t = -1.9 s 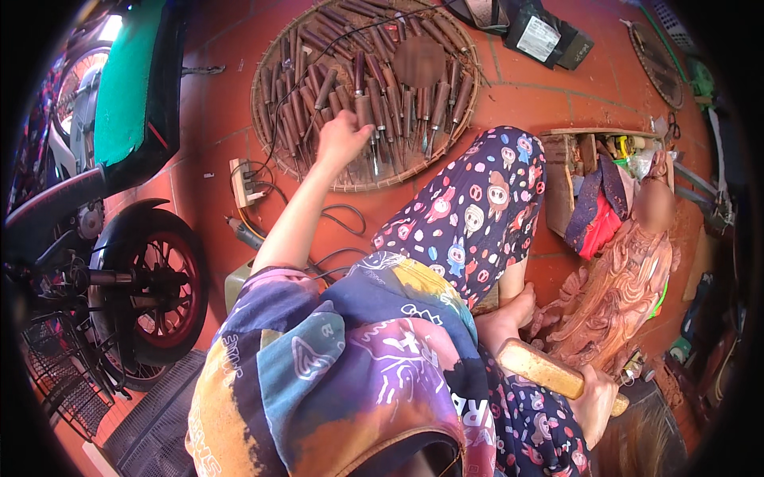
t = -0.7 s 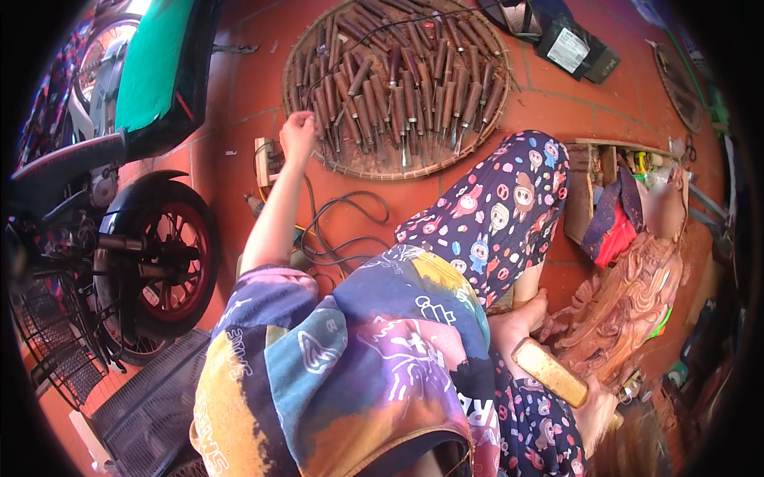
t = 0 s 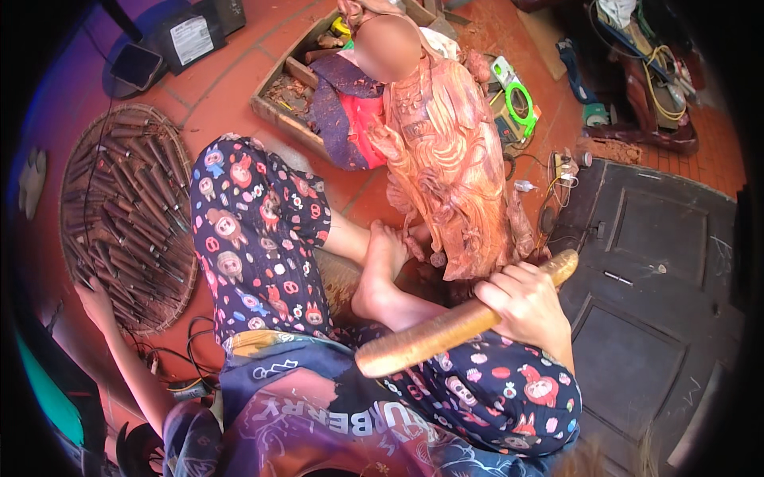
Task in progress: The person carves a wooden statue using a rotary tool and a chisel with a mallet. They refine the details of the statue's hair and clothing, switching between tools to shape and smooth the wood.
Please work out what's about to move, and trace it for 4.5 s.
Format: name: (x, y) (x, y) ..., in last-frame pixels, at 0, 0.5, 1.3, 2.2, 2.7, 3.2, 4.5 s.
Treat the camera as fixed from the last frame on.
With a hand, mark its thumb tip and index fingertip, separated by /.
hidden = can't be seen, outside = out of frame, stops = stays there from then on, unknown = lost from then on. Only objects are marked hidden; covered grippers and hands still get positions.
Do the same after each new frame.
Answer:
long wooden mallet: (466, 320) (535, 346) (515, 328) (549, 315) (547, 312) (546, 307) (559, 324)
wooden-handled carving chisel: hidden (459, 218) (454, 201) (457, 190) (457, 186) (452, 180) (448, 165)
left hand: (96, 268)/(83, 270) (494, 330)/(488, 297) (480, 303)/(457, 275) (487, 294)/(462, 264) (491, 290)/(464, 262) (488, 287)/(459, 258) (483, 272)/(451, 243)
right hand: (490, 311)/(489, 296) (539, 290)/(562, 302) (523, 296)/(532, 284) (548, 259)/(568, 272) (550, 254)/(570, 266) (554, 251)/(569, 261) (553, 258)/(569, 264)

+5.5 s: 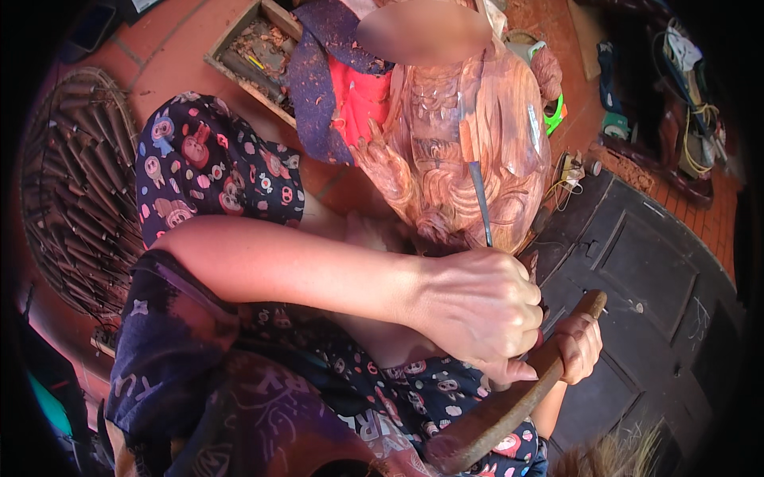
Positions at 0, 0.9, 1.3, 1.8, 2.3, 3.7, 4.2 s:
long wooden mallet: (530, 386) (517, 376) (525, 382) (515, 382) (522, 379) (526, 374) (529, 376)
wooden-handled carving chisel: (488, 238) (473, 224) (473, 227) (473, 228) (470, 218) (466, 200) (469, 196)
left hand: (517, 377)/(497, 329) (491, 372)/(465, 326) (485, 376)/(461, 328) (482, 377)/(459, 330) (484, 372)/(460, 323) (483, 359)/(456, 312) (486, 356)/(456, 309)
right hand: (536, 341)/(561, 334) (537, 321)/(560, 343) (543, 322)/(565, 344) (536, 327)/(559, 349) (548, 322)/(566, 343) (548, 316)/(563, 335) (554, 316)/(565, 333)

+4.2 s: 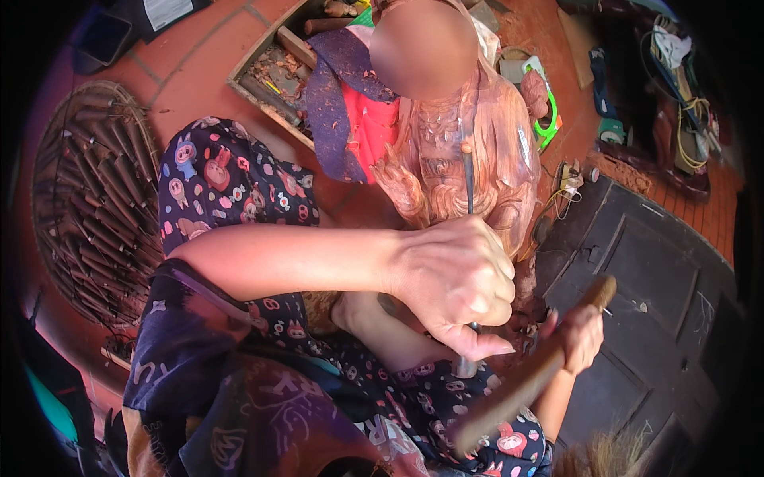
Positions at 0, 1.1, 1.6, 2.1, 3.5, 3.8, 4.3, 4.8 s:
long wooden mallet: (535, 372) (534, 361) (544, 388) (530, 374) (544, 359) (544, 359) (535, 352) (528, 353)
wooden-handled carving chisel: (470, 207) (472, 176) (487, 233) (478, 221) (474, 207) (471, 201) (468, 199) (463, 195)
left hand: (493, 348)/(463, 307) (499, 346)/(471, 307) (537, 355)/(507, 318) (530, 350)/(504, 313) (517, 340)/(481, 303) (511, 341)/(477, 304) (499, 329)/(469, 302) (489, 318)/(462, 294)

